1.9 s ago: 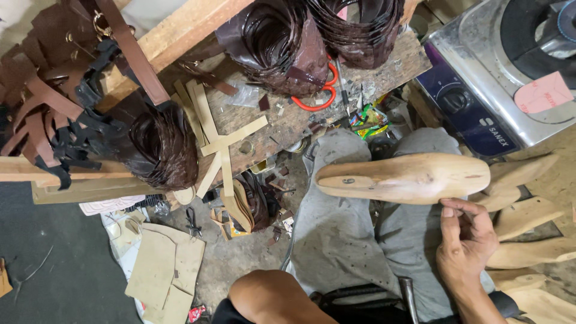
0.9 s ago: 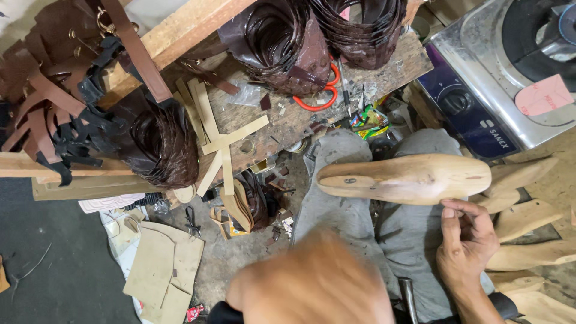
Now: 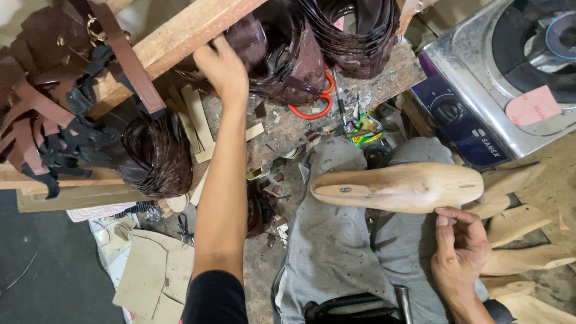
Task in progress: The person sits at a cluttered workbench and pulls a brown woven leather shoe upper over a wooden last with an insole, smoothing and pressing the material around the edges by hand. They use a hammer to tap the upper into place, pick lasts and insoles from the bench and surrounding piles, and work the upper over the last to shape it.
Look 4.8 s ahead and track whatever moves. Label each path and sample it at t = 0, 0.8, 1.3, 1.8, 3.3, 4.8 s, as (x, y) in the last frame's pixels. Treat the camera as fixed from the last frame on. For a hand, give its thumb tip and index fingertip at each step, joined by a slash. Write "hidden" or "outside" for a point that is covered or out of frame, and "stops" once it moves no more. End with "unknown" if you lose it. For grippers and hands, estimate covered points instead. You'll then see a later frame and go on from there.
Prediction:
brown patterned shoe upper: (252, 43) (376, 260) (410, 207) (388, 195) (431, 230) (434, 188)
left hand: (222, 30)/(228, 40) (261, 282)/(272, 276) (305, 257)/(290, 218) (298, 242)/(307, 239) (303, 256)/(309, 235) (318, 205)/(316, 188)
right hand: (443, 217)/(443, 213) (463, 229)/(456, 217) (447, 230)/(442, 222) (505, 251)/(474, 221) (487, 223)/(486, 214) (492, 188)/(494, 182)

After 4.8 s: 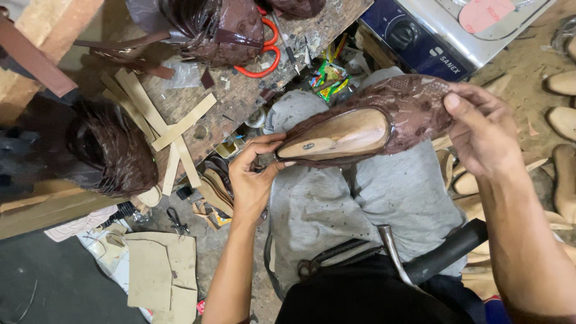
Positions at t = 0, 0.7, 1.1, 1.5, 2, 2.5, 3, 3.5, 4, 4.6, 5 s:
wooden shoe last with insole: (353, 133) (367, 133) (365, 183) (363, 173) (364, 178) (377, 174) (369, 169) (398, 169) (393, 173) (329, 246) outside
brown patterned shoe upper: (396, 119) (393, 105) (381, 131) (380, 124) (380, 128) (386, 130) (394, 121) (425, 127) (419, 125) (402, 146) (319, 170)
left hand: (287, 164)/(279, 146) (299, 171)/(291, 145) (325, 204)/(316, 177) (332, 201)/(319, 178) (334, 210)/(321, 187) (340, 208)/(328, 184) (325, 202)/(313, 180) (321, 197)/(316, 179) (317, 189)/(304, 169) (432, 182)/(443, 152) (336, 177)/(317, 138)
right hand: (453, 105)/(454, 99) (452, 92)/(447, 96) (475, 101)/(453, 90) (482, 113)/(475, 119) (479, 109)/(484, 115) (480, 108)/(471, 98) (481, 108)/(480, 112) (489, 116)/(487, 123) (484, 119)/(485, 124) (475, 159)/(482, 167) (392, 207)/(383, 204)

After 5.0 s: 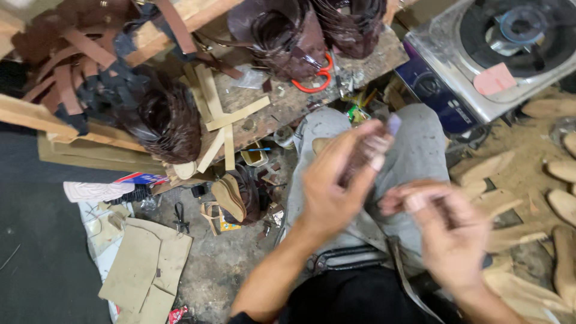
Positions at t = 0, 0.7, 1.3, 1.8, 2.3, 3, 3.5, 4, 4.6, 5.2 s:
wooden shoe last with insole: (353, 157) (301, 120) (348, 142) (341, 136) (340, 134) (339, 144) (336, 149) (338, 150) (334, 152) (361, 176)
brown patterned shoe upper: (364, 155) (322, 94) (344, 135) (341, 127) (340, 127) (338, 138) (337, 145) (339, 148) (336, 147) (365, 132)
black lasting pliers with hammer head: (347, 258) (349, 231) (397, 176) (373, 162) (372, 155) (360, 168) (365, 175) (368, 175) (355, 192) (430, 184)
left hand: (376, 164)/(370, 127) (298, 101)/(278, 65) (354, 149)/(349, 112) (350, 147)/(345, 106) (344, 143)/(343, 107) (342, 153)/(341, 121) (338, 158)/(343, 127) (347, 161)/(344, 133) (332, 178)/(339, 132) (357, 147)/(345, 96)
right hand: (415, 202)/(408, 199) (345, 236)/(345, 229) (396, 204)/(384, 179) (358, 178)/(380, 164) (371, 183)/(389, 167) (349, 189)/(366, 168) (367, 207)/(379, 191) (369, 207)/(381, 188) (358, 212)/(375, 201) (418, 212)/(426, 197)

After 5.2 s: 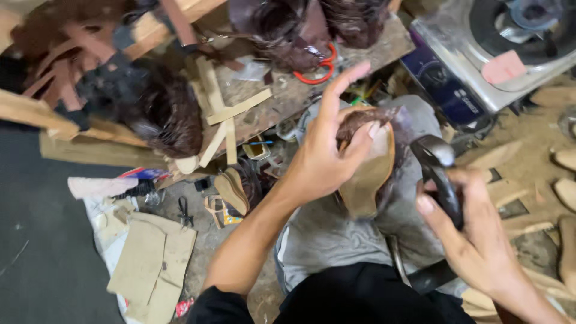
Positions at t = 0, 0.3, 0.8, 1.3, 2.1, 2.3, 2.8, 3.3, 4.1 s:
wooden shoe last with insole: (367, 169) (379, 189) (381, 189) (377, 190) (370, 154) (359, 146) (360, 145) (352, 190) (372, 228)
brown patterned shoe upper: (371, 124) (403, 138) (409, 178) (410, 175) (351, 158) (348, 165) (346, 159) (379, 165) (409, 219)
black lasting pliers with hammer head: (439, 178) (418, 165) (460, 177) (398, 284) stops
left hand: (363, 140)/(351, 87) (388, 163)/(387, 128) (390, 167)/(389, 136) (378, 171)/(375, 144) (350, 151)/(350, 133) (333, 143)/(342, 132) (338, 144)/(334, 128) (335, 160)/(334, 135) (383, 205)/(379, 163)
right hand: (425, 206)/(434, 190) (429, 197)/(430, 185) (420, 177)/(426, 169) (426, 231)/(423, 221) (429, 213)/(418, 190) (422, 209)/(410, 189) (396, 216)/(408, 186) (402, 201)/(392, 172) (393, 162)/(399, 153)

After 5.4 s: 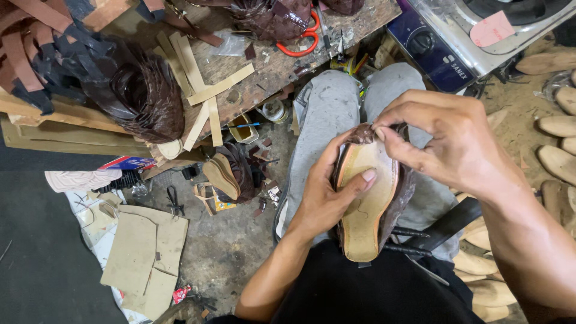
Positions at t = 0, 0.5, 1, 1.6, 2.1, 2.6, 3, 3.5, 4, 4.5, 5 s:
wooden shoe last with insole: (365, 198) (363, 199) (360, 198) (359, 201) (357, 199) (358, 192) (353, 99) (369, 120) (371, 131) (391, 133) (400, 139)
brown patterned shoe upper: (402, 187) (401, 187) (396, 187) (396, 186) (390, 187) (394, 177) (341, 82) (414, 112) (414, 119) (409, 106) (399, 104)
left hand: (374, 175)/(362, 131) (370, 175)/(362, 131) (369, 178)/(361, 134) (363, 180)/(357, 142) (364, 186)/(358, 146) (359, 173)/(354, 143) (356, 111)/(337, 67) (433, 142)/(458, 110) (314, 149)/(310, 124) (335, 159)/(335, 130) (340, 168)/(335, 149)
right hand: (381, 140)/(385, 126) (377, 133)/(386, 125) (378, 121)/(384, 110) (364, 128)/(368, 122) (364, 113)/(369, 114) (402, 93)/(393, 86) (443, 90)/(431, 80) (463, 110)/(472, 114) (457, 120)/(462, 122) (476, 117)/(464, 118) (477, 108)/(478, 112)

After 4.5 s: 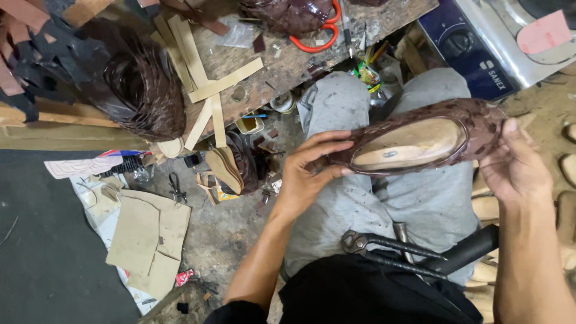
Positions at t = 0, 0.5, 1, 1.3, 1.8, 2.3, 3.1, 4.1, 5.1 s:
wooden shoe last with insole: (412, 144) (423, 153) (428, 154) (426, 147) (426, 147) (416, 146) (431, 149) (438, 155) (416, 145)
brown patterned shoe upper: (436, 115) (426, 114) (423, 120) (423, 115) (423, 119) (432, 111) (423, 117) (439, 124) (467, 126)
left hand: (349, 173)/(352, 143) (355, 187)/(351, 166) (360, 192)/(354, 168) (361, 182)/(354, 155) (359, 179)/(352, 152) (355, 179)/(344, 155) (368, 187)/(363, 157) (373, 186)/(369, 156) (352, 168)/(350, 142)
right hand: (509, 130)/(495, 128) (513, 120)/(513, 125) (509, 114)/(507, 119) (508, 117)/(505, 118) (508, 115)/(495, 116) (509, 128)/(500, 132) (511, 124)/(498, 121) (526, 123)/(507, 118) (532, 126)/(528, 131)

